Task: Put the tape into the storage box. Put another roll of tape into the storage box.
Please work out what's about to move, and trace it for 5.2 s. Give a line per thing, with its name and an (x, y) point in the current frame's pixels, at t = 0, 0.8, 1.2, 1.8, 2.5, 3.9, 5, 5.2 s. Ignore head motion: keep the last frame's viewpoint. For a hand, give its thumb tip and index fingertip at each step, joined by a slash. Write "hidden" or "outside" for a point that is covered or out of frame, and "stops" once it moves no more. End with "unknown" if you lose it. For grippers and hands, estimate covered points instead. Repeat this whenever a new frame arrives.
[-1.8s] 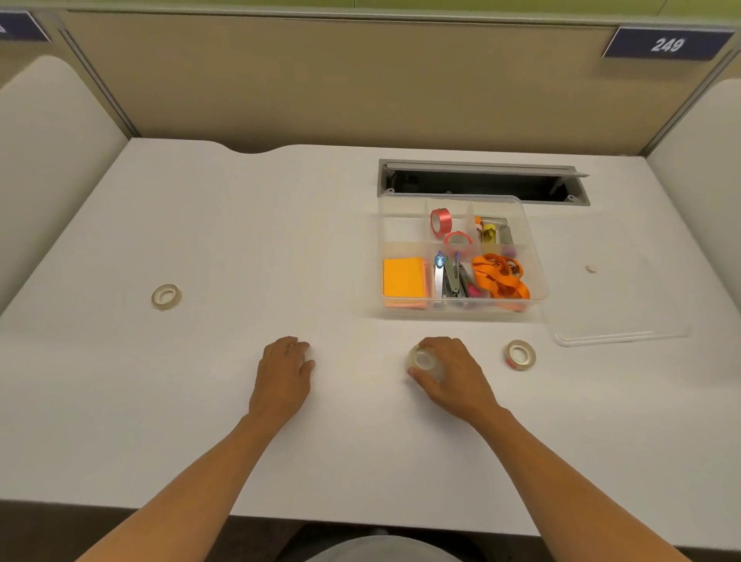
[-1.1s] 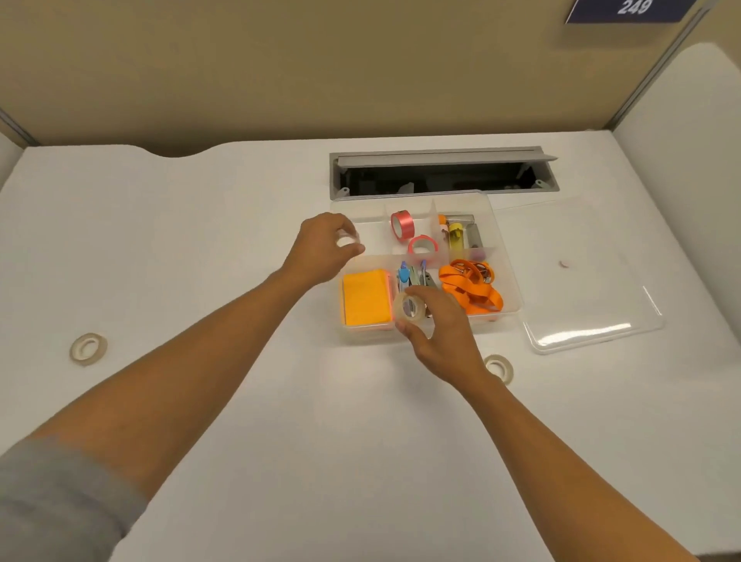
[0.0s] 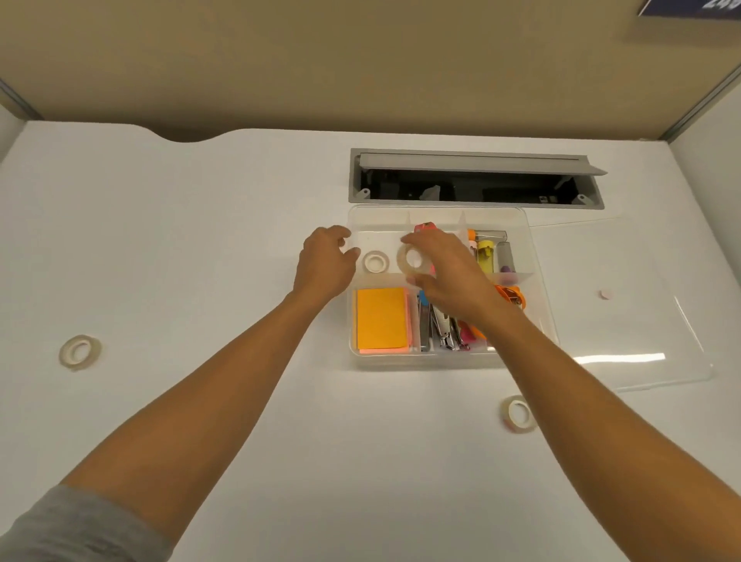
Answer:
clear tape roll: (412, 258) (372, 264) (373, 264) (375, 265) stops
clear tape roll: (519, 414) (519, 414) (519, 414) (519, 414) (519, 414) (445, 299) (380, 231) (380, 231)
left hand: (357, 246)/(347, 228) (359, 263)/(346, 240) (359, 264)/(346, 239) (360, 263)/(345, 239) (359, 257)/(343, 244) (328, 348)/(319, 318) stops
right hand: (409, 278)/(403, 238) (380, 271)/(357, 261) (373, 271)/(358, 261) (380, 274)/(359, 264) (464, 300)/(465, 273) (432, 312)/(437, 300) (390, 242)/(386, 233) (393, 243)/(389, 233)

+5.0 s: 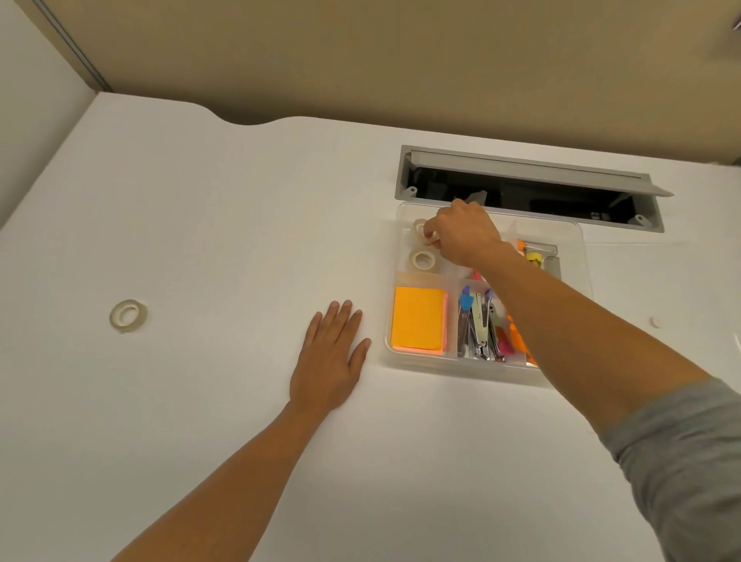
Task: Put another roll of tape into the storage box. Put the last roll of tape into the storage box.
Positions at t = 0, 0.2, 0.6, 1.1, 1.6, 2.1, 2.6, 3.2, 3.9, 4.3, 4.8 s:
clear tape roll: (425, 231) (424, 230) (424, 237) (430, 243) (423, 254) (423, 254) (423, 254) (423, 254) (423, 254) hidden hidden
clear tape roll: (128, 315) (128, 315) (128, 315) (128, 315) (128, 315) (128, 315) (128, 315) (231, 318) (419, 226) (422, 231) (425, 236)
left hand: (363, 340)/(355, 309) (364, 340)/(356, 309) (364, 340)/(355, 309) (367, 346)/(360, 313) (357, 369)/(350, 334) (324, 354)/(319, 330) (185, 333)/(139, 320) (222, 345)/(231, 325) (415, 235)/(418, 223) (435, 247)/(436, 231) (434, 252)/(435, 233)
right hand: (434, 243)/(430, 234) (436, 244)/(433, 234) (438, 247)/(436, 234) (442, 252)/(442, 240) (448, 268)/(441, 251) (472, 416)/(483, 397) (475, 420)/(495, 392) stops

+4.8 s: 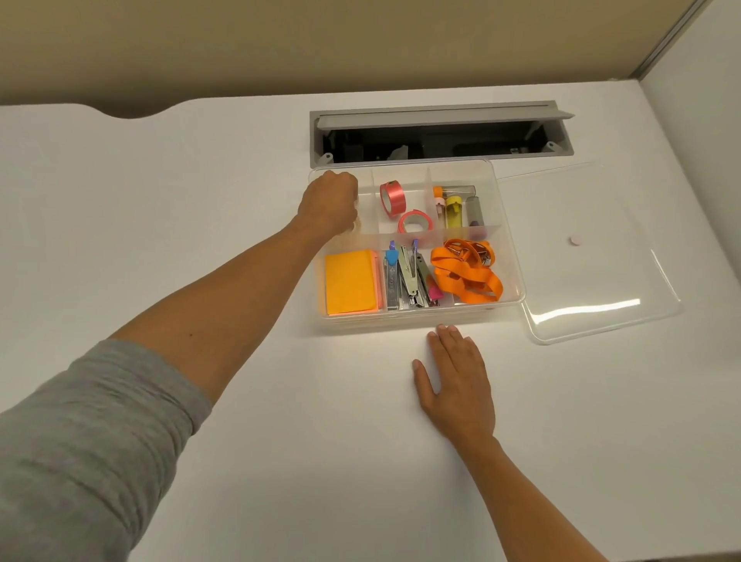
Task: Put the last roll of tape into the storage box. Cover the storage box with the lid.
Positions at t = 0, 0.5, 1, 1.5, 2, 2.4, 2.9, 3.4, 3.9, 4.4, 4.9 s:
clear plastic box lid: (581, 246) (581, 246) (581, 246) (588, 254) (593, 262) (663, 189) (416, 234) (397, 278) (414, 260) (411, 242) (411, 237)
left hand: (355, 214)/(352, 195) (313, 237)/(301, 224) (319, 289)/(308, 273) (316, 305)/(308, 289) (315, 304)/(309, 288) (308, 286)/(303, 290) (208, 228)/(268, 245) (266, 292)/(269, 280) (309, 298)/(304, 283) (320, 282)/(312, 269) (322, 277)/(309, 265)
right hand: (417, 363)/(434, 333) (418, 363)/(432, 335) (541, 352)/(540, 348) (557, 337)/(564, 347) (576, 331)/(576, 335) (630, 312)/(642, 312) (573, 275)/(562, 262) (574, 273)/(566, 256) (525, 277)/(532, 256) (517, 250)/(517, 233) (514, 243)/(513, 227)

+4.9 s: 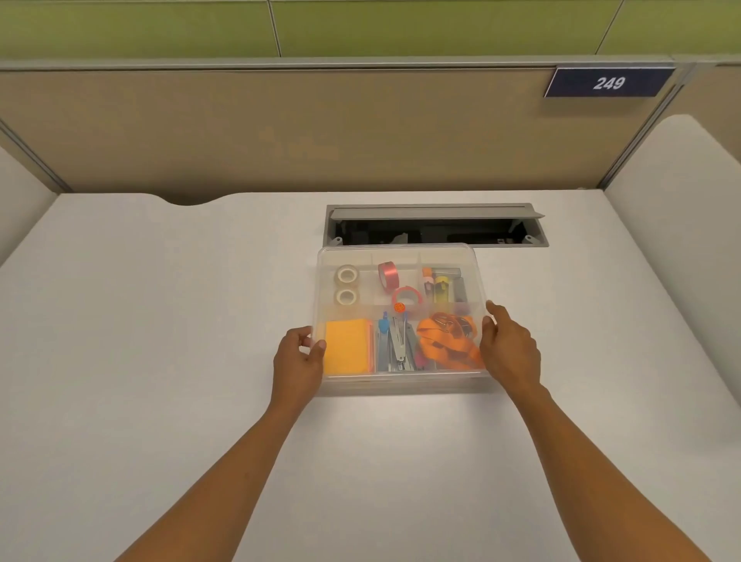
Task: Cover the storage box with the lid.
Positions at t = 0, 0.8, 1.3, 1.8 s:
left hand: (321, 339)/(311, 328) (342, 276)/(327, 253) (343, 276)/(327, 250) (311, 310)/(306, 309)
right hand: (490, 318)/(490, 305) (444, 267)/(462, 247) (456, 262)/(465, 247) (498, 304)/(494, 314)

